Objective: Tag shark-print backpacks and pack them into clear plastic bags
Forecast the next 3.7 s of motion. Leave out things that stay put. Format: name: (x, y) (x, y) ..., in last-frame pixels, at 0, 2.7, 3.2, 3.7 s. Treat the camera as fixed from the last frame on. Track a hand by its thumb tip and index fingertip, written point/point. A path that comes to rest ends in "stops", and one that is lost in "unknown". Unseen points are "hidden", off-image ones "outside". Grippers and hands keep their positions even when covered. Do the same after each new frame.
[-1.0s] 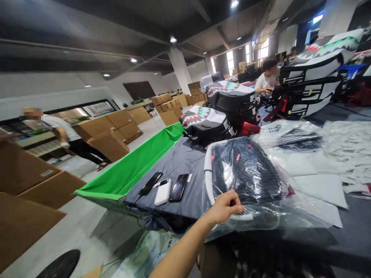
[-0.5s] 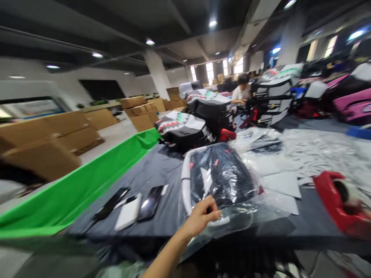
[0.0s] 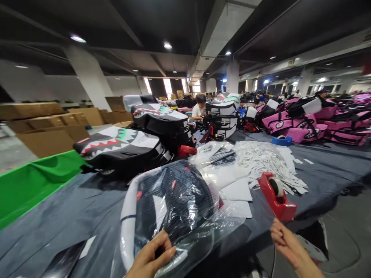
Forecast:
left hand: (176, 245)/(164, 260) (138, 268)/outside (139, 266)/outside (145, 261)/(145, 274)

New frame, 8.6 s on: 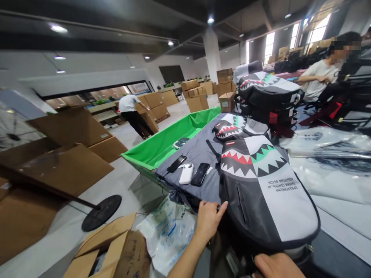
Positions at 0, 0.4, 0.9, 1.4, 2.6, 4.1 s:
black and white shark-print backpack: (267, 193) (266, 192) (256, 182) stops
thin white wrapping sheet: hidden (362, 222) (359, 223) (358, 228) (362, 234) (259, 263)
left hand: (226, 201)/(225, 209) outside/(290, 270) (267, 244)/(265, 240) outside (353, 252)/(341, 230) (246, 238)/(243, 239)
right hand: (257, 266)/(259, 273) (323, 275)/(312, 263) (331, 221)/(334, 226) (341, 226)/(342, 233) (347, 217)/(354, 227) (276, 257)/(276, 241)

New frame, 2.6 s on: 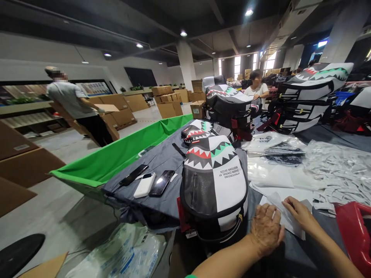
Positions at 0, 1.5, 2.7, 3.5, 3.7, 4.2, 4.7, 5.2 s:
thin white wrapping sheet: (287, 210) (200, 261) (223, 262) (213, 237) (216, 239) (211, 241) (219, 238) (218, 238)
left hand: (285, 228)/(278, 211) (198, 240)/(196, 242) (215, 247)/(217, 244) (213, 248)/(214, 243) (216, 251)/(215, 240) (208, 244)/(208, 244) (214, 250)/(208, 250) (214, 249)/(207, 249)
right hand: (281, 199)/(287, 207) (223, 251)/(225, 235) (248, 246)/(254, 244) (238, 234)/(233, 225) (237, 232)/(232, 228) (240, 234)/(231, 235) (245, 238)/(240, 232) (243, 247)/(233, 240)

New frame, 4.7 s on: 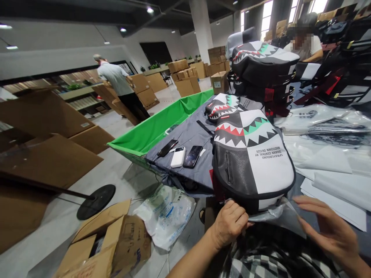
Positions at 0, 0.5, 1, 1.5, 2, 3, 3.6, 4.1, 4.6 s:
black and white shark-print backpack: (253, 161) (250, 159) (251, 159) (253, 159) (253, 158) (258, 150) (253, 155) stops
thin white wrapping sheet: (270, 215) (267, 213) (257, 215) (257, 215) (259, 210) (267, 178) (261, 202) (261, 203) (267, 206)
left hand: (253, 221)/(245, 219) (254, 221)/(245, 219) (245, 218)/(248, 214) (247, 221)/(242, 215) (239, 210)/(238, 205) (239, 172)/(241, 172) (243, 198)/(241, 198) (247, 202)/(248, 195) (255, 207)/(256, 209)
right hand: (293, 218)/(290, 212) (286, 224)/(278, 217) (285, 215)/(271, 213) (281, 214)/(270, 213) (280, 200)/(280, 205) (285, 185)/(285, 181) (281, 197)/(272, 199) (274, 200)/(275, 202) (276, 203)/(275, 207)

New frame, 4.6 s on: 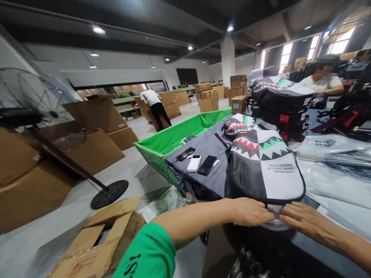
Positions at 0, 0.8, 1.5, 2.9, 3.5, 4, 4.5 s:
black and white shark-print backpack: (264, 168) (264, 170) (263, 174) (266, 174) (274, 173) (266, 171) (268, 172)
thin white wrapping sheet: (277, 222) (259, 229) (256, 230) (250, 222) (278, 227) (283, 226) (280, 224)
left hand: (264, 220)/(265, 223) (253, 227)/(247, 220) (243, 227)/(245, 227) (249, 219)/(251, 211) (307, 229)/(297, 247) (296, 233)/(292, 245) (298, 236)/(297, 233)
right hand: (285, 218)/(284, 224) (281, 218)/(291, 227) unknown

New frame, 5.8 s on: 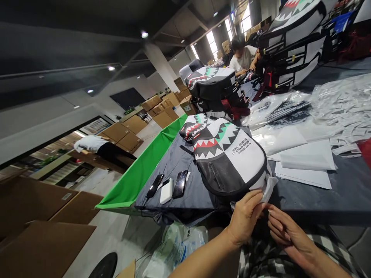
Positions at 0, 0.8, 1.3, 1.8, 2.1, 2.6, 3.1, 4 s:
black and white shark-print backpack: (229, 161) (230, 163) (209, 186) (229, 176) (227, 174) (215, 168) (208, 171) (208, 171)
thin white wrapping sheet: (267, 193) (204, 229) stops
thin white wrapping sheet: (306, 156) (306, 156) (306, 156) (306, 156) (306, 156) (306, 156) (302, 165) (291, 230)
right hand: (269, 208)/(268, 214) (270, 182)/(269, 182) (219, 214)/(207, 189) (234, 219)/(216, 212) (237, 211)/(225, 213) (248, 182)/(251, 185) (303, 171)/(301, 163) unknown

